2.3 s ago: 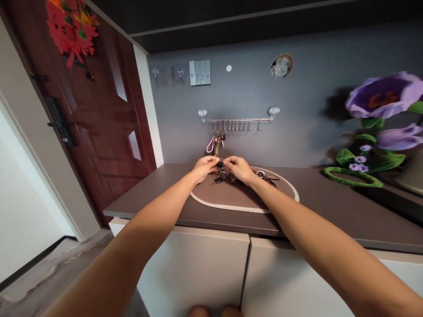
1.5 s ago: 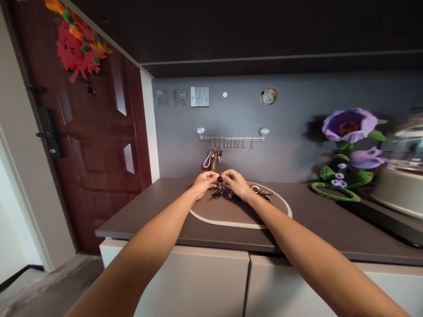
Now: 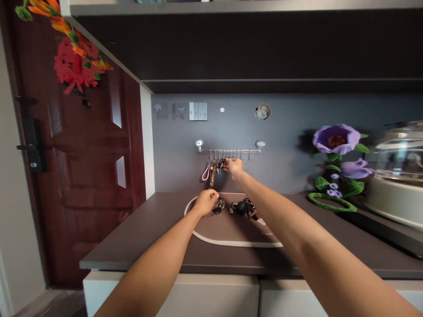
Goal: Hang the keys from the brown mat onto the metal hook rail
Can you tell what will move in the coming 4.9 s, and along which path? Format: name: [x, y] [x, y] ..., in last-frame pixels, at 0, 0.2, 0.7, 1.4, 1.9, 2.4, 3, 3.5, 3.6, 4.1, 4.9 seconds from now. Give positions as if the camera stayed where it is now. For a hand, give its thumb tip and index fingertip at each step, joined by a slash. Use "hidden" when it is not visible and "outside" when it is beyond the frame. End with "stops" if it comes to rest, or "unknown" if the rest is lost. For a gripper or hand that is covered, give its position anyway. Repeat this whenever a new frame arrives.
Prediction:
ring of silver keys: [220, 204] [220, 204] [220, 204] [220, 204] [220, 204] [219, 202] [219, 202] [218, 200] [218, 199] [217, 197] [220, 193]
left hand: [218, 195]/[220, 198] [217, 195]/[218, 198] [214, 194]/[215, 198] [218, 200]/[218, 198] [218, 203]/[218, 202] [217, 205]/[216, 205] [212, 201]/[213, 205] [209, 190]/[211, 192] [209, 189]/[211, 191] [209, 184]/[212, 186] [211, 184]/[214, 185]
right hand: [226, 159]/[225, 160] [225, 161]/[225, 162] [226, 165]/[226, 166] [225, 180]/[224, 180] [228, 198]/[224, 197] [227, 197]/[223, 196] [228, 197]/[224, 196] [227, 198]/[223, 196] [226, 197]/[222, 196] [221, 195]/[218, 193] [224, 188]/[223, 190]

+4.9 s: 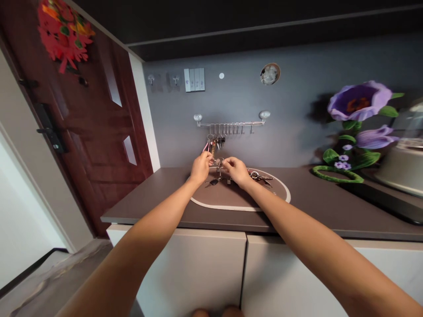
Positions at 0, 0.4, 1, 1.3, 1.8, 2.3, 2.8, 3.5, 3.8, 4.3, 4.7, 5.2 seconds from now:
ring of silver keys: [218, 166] [226, 159] [229, 159] [231, 153] [229, 140] stops
small silver key on a ring: hidden hidden hidden [219, 170] [219, 170] [219, 170] [219, 170] [217, 169] [216, 168] [217, 168] [220, 165] [226, 155]
left hand: [210, 157]/[213, 159] [216, 165]/[219, 160] [219, 167]/[221, 168] [216, 166]/[218, 169] [214, 166]/[216, 169] [213, 166]/[215, 169] [211, 166]/[213, 170] [210, 167]/[212, 168] [211, 168]/[213, 169] [212, 169]/[214, 170] [213, 168]/[216, 169] [217, 170]/[219, 171]
right hand: [223, 161]/[222, 164] [230, 156]/[229, 158] [232, 153]/[233, 155] [234, 146]/[235, 148] [233, 134]/[231, 133] [231, 137]/[230, 136] [231, 142]/[229, 141] [220, 167]/[221, 167] [220, 174]/[222, 172] [222, 171]/[221, 170] [224, 163]/[223, 164] [226, 150]/[227, 153]

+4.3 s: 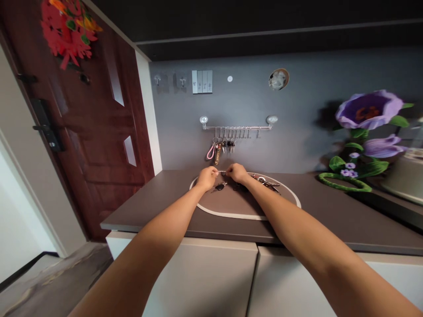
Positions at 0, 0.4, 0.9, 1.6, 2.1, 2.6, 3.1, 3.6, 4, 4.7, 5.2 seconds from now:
small silver key on a ring: [222, 173] [226, 169] [233, 159] [239, 144] stops
key bunch with black oval head: [220, 187] [220, 187] [220, 187] [220, 187] [220, 187] [220, 187] [220, 187] [222, 186] [222, 184] [220, 178] [221, 173]
left hand: [217, 173]/[219, 174] [219, 172]/[221, 174] [223, 175]/[224, 176] [223, 175]/[224, 179] [223, 175]/[225, 178] [223, 175]/[224, 178] [223, 177]/[224, 178] [227, 184]/[226, 184] [225, 181]/[224, 184] [220, 168]/[222, 168] [218, 164]/[222, 164]
right hand: [227, 175]/[226, 175] [229, 168]/[229, 169] [232, 155]/[233, 157] [242, 138]/[241, 138] [240, 138]/[240, 138] [240, 142]/[240, 142] [240, 149]/[239, 147] [238, 173]/[235, 170] [234, 178]/[231, 177] [231, 174]/[229, 173] [227, 171]/[227, 170]

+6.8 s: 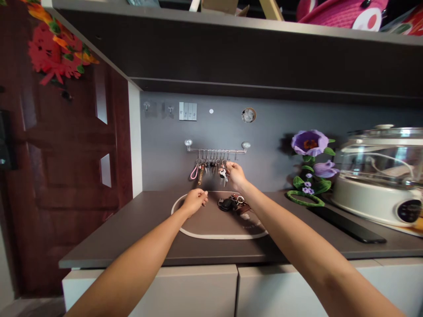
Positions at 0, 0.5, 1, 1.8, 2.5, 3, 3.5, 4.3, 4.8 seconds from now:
key bunch with brown leather fob: [227, 203] [227, 203] [227, 203] [227, 203] [227, 203] [227, 203] [236, 202] [227, 198] [221, 188]
left hand: [208, 192]/[207, 198] [210, 193]/[208, 199] [210, 193]/[208, 199] [211, 197]/[209, 200] [211, 200]/[211, 198] [236, 198]/[236, 198] [246, 215]/[240, 213] [226, 188]/[226, 195] [215, 180]/[222, 182]
right hand: [226, 162]/[226, 165] [223, 156]/[224, 158] [222, 158]/[224, 160] [222, 167]/[222, 167] [230, 176]/[228, 173] [247, 190]/[246, 189] [246, 192]/[246, 190] [245, 193]/[243, 192] [242, 192]/[240, 190]

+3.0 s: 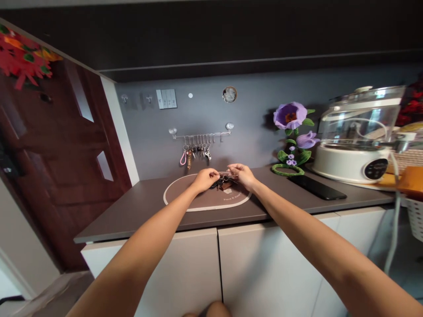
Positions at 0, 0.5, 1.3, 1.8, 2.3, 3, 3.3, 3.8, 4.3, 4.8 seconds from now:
key bunch with brown leather fob: [220, 182] [224, 180] [216, 177] [210, 169] [209, 168] [212, 171] [213, 171] [213, 173] [221, 170] [219, 159]
left hand: [219, 176]/[220, 176] [228, 189]/[224, 189] [210, 169]/[212, 174] [200, 163]/[208, 163] [197, 161]/[206, 161] [198, 162]/[212, 165] [197, 161]/[211, 165] [196, 161]/[210, 165] [198, 164]/[203, 167] [213, 171]/[214, 175]
right hand: [230, 168]/[229, 167] [231, 170]/[230, 169] [229, 171]/[227, 170] [226, 170]/[224, 169] [221, 171]/[220, 168] [221, 172]/[218, 169] [222, 171]/[219, 170] [219, 174]/[218, 173] [227, 163]/[227, 166] [223, 148]/[222, 152]

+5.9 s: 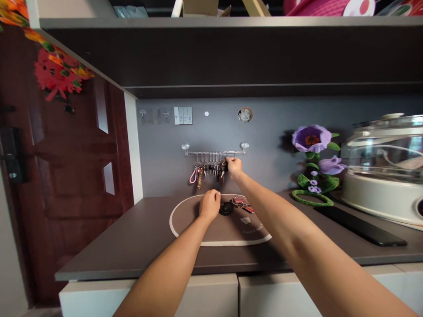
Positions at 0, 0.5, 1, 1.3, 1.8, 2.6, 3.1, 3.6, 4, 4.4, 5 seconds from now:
key bunch with black and green car fob: [227, 208] [227, 208] [227, 208] [227, 208] [231, 205] [228, 205] [224, 200] [219, 195] [218, 194] [218, 193] [227, 197]
left hand: [219, 192]/[220, 197] [217, 192]/[219, 196] [217, 192]/[218, 198] [218, 193]/[219, 197] [230, 206]/[227, 201] [227, 204]/[226, 204] [217, 189]/[217, 198] [207, 183]/[212, 190] [207, 184]/[210, 189] [205, 183]/[208, 188] [215, 190]/[219, 192]
right hand: [227, 157]/[226, 161] [226, 159]/[226, 163] [227, 164]/[227, 166] [229, 169]/[229, 168] [233, 190]/[231, 187] [235, 197]/[232, 195] [233, 195]/[230, 193] [232, 193]/[230, 190] [230, 196]/[227, 197] [229, 194]/[228, 196] [237, 185]/[236, 187]

